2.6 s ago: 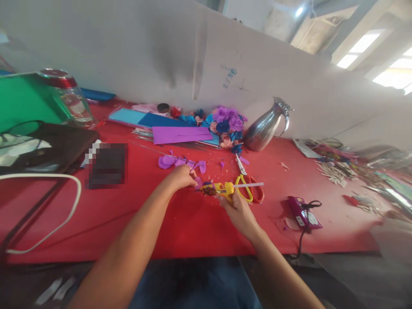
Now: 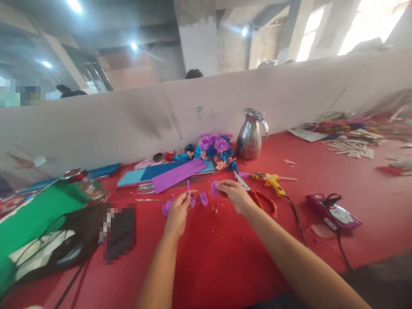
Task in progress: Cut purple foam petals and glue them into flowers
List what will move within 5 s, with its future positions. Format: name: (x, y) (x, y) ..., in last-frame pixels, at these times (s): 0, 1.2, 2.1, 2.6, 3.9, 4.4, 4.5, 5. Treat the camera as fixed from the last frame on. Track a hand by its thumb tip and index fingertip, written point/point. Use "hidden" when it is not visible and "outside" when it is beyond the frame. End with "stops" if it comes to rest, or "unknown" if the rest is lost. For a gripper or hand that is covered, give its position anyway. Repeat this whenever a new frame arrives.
thin stem with purple foam bud: (188, 188) (205, 196) (207, 196) (207, 197) (206, 201) (209, 202) (209, 202) (199, 195)
purple foam petal: (214, 188) (211, 189) (212, 189) (211, 191) (207, 197) (208, 197) (208, 197) (197, 189)
left hand: (192, 192)/(196, 192) (210, 202)/(205, 198) (211, 202)/(208, 202) (211, 202)/(207, 199) (205, 199)/(204, 198) (209, 206)/(208, 204) (209, 206)/(208, 204) (198, 196)/(197, 196)
right hand: (216, 184)/(217, 188) (215, 186)/(215, 189) (215, 186)/(216, 189) (214, 188)/(214, 191) (210, 196)/(210, 198) (209, 199)/(209, 201) (209, 198)/(209, 200) (203, 207)/(203, 207)

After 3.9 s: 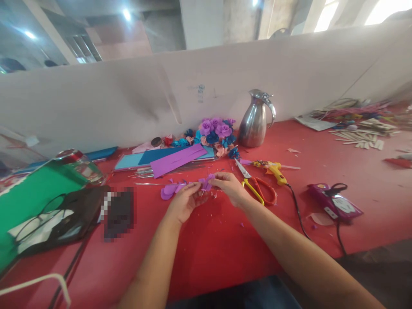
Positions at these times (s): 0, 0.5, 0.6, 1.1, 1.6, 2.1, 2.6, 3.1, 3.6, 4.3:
thin stem with purple foam bud: (203, 186) (207, 188) (207, 187) (197, 180) (195, 181) (195, 181) (193, 180) (192, 180) (192, 180) (196, 179)
purple foam petal: (205, 183) (205, 183) (206, 182) (195, 174) (193, 175) (192, 175) (190, 175) (190, 176) (189, 176) (194, 174)
left hand: (203, 185)/(202, 184) (207, 192)/(206, 190) (207, 192)/(206, 190) (196, 181)/(194, 181) (198, 184)/(195, 185) (198, 184)/(196, 187) (198, 185)/(196, 186) (198, 186)/(197, 185) (199, 186)/(196, 187) (186, 178)/(189, 182)
right hand: (208, 181)/(208, 183) (207, 185)/(207, 186) (207, 183)/(207, 185) (200, 193)/(201, 193) (201, 193)/(198, 196) (200, 194)/(197, 196) (200, 195)/(197, 197) (200, 196)/(197, 199) (199, 195)/(197, 196) (200, 191)/(199, 193)

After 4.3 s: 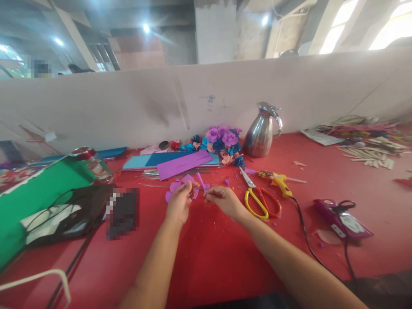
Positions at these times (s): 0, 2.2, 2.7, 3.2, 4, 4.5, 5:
thin stem with purple foam bud: (202, 184) (197, 184) (197, 186) (190, 177) (178, 179) stops
left hand: (193, 182)/(195, 186) (197, 186)/(199, 187) (196, 187)/(197, 188) (187, 188)/(190, 187) (178, 187)/(180, 188) stops

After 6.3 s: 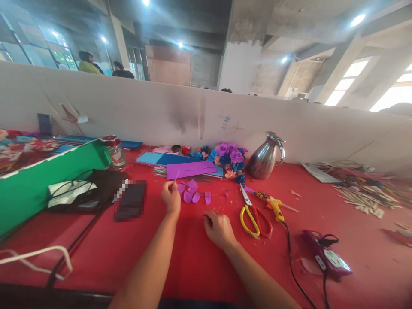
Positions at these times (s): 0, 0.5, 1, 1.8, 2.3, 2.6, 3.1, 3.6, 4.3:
thin stem with purple foam bud: (176, 178) (180, 177) (200, 183) (214, 187) (214, 187) (211, 188) (208, 189) (207, 186) (177, 174)
left hand: (175, 184)/(175, 184) (177, 184)/(177, 185) (201, 188)/(199, 189) (209, 192)/(209, 195) (197, 186)/(197, 192) (200, 186)/(199, 195) (209, 193)/(209, 197) (209, 191)/(211, 191) (180, 177)/(179, 182)
right hand: (208, 220)/(202, 216) (208, 220)/(202, 218) (211, 207)/(208, 204) (212, 192)/(210, 194) (211, 192)/(210, 196) (209, 194)/(209, 199) (210, 196)/(208, 199) (209, 196)/(206, 198) (211, 200)/(208, 200)

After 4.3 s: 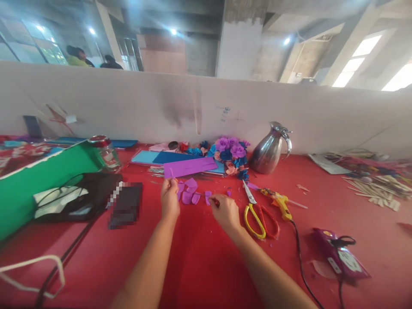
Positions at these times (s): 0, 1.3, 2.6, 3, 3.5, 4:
thin stem with purple foam bud: (173, 175) (178, 170) (175, 172) (176, 174) (197, 182) (199, 185)
purple foam petal: (191, 184) (191, 184) (191, 184) (191, 182) (206, 188) (211, 193)
left hand: (176, 178)/(175, 184) (179, 175)/(180, 177) (178, 175)/(179, 178) (179, 176)/(179, 180) (203, 188)/(202, 190) (208, 191)/(206, 188)
right hand: (212, 200)/(208, 201) (198, 188)/(194, 187) (198, 186)/(193, 186) (196, 185)/(192, 187) (212, 197)/(206, 194) (215, 190)/(213, 191)

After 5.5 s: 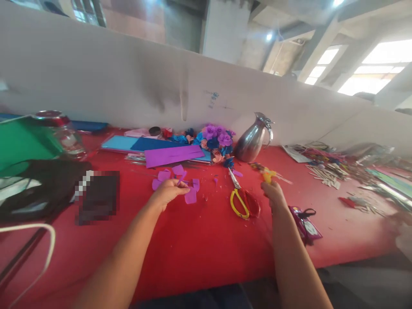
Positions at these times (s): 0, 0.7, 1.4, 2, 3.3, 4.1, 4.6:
yellow hot glue gun: hidden (219, 203) (212, 202) (216, 201) hidden (265, 181) (265, 181)
thin stem with purple foam bud: (183, 178) (188, 184) (190, 185) (191, 185) (192, 184) (193, 178) (193, 169)
purple foam petal: (191, 197) (192, 202) (190, 199) (191, 200) (191, 201) (197, 185) (210, 175)
left hand: (193, 189)/(188, 188) (191, 196)/(188, 197) (187, 201)/(187, 198) (188, 202)/(187, 198) (187, 200)/(187, 197) (197, 189)/(194, 183) (197, 176)/(197, 178)

